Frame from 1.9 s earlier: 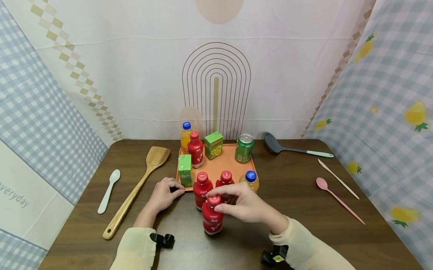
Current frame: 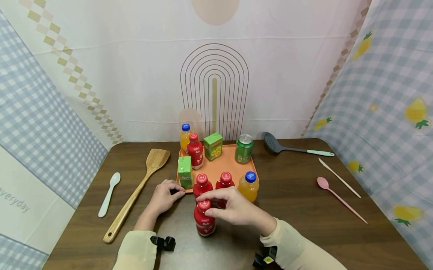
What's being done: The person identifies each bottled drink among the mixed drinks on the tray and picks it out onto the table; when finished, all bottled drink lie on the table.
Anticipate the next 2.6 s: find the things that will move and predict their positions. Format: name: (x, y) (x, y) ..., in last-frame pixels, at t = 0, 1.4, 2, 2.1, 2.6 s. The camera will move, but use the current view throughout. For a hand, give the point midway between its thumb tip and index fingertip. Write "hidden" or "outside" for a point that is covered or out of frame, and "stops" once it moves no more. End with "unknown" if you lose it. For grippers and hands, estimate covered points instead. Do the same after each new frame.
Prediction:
right hand: (203, 205) (214, 193) (215, 160) (214, 155) (198, 142)

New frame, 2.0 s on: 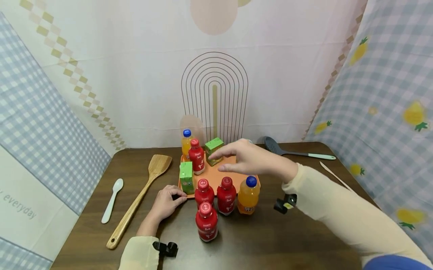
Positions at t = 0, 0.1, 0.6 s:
right hand: (216, 165) (214, 160) (199, 147)

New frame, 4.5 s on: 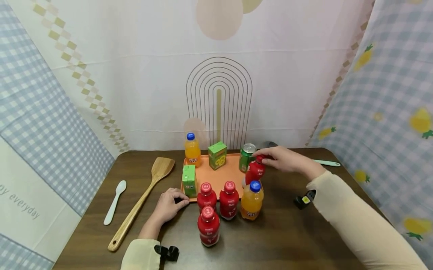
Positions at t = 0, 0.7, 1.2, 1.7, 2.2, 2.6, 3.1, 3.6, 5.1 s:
red drink bottle: (255, 172) (255, 170) (256, 170) (257, 171) (263, 169) (275, 176) (283, 188) (286, 205) (240, 224)
right hand: (259, 159) (257, 161) (257, 159) (260, 159) (268, 156) (280, 160) (290, 173) (290, 190) (239, 212)

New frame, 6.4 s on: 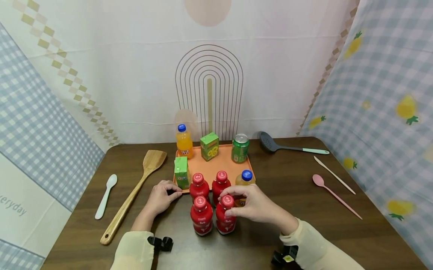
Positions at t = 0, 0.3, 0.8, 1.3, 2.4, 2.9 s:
right hand: (225, 204) (225, 204) (225, 205) (224, 205) (224, 175) (207, 143)

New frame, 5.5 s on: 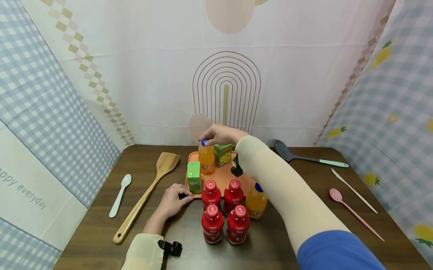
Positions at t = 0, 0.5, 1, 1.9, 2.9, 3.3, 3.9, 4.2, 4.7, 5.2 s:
orange soda bottle with blue cap: hidden (211, 159) (216, 162) (221, 163) (237, 166) (247, 167) (250, 169) (248, 168) (255, 169) (277, 176)

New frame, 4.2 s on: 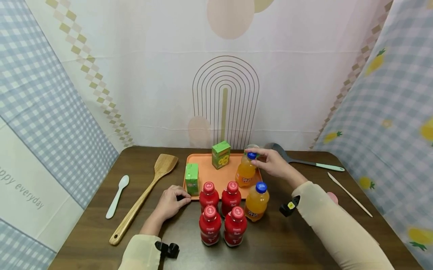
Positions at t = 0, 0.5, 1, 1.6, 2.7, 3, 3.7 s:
orange soda bottle with blue cap: (246, 170) (253, 171) (275, 178) (285, 208) (264, 225) stops
right hand: (249, 156) (258, 156) (281, 163) (291, 192) (268, 213) stops

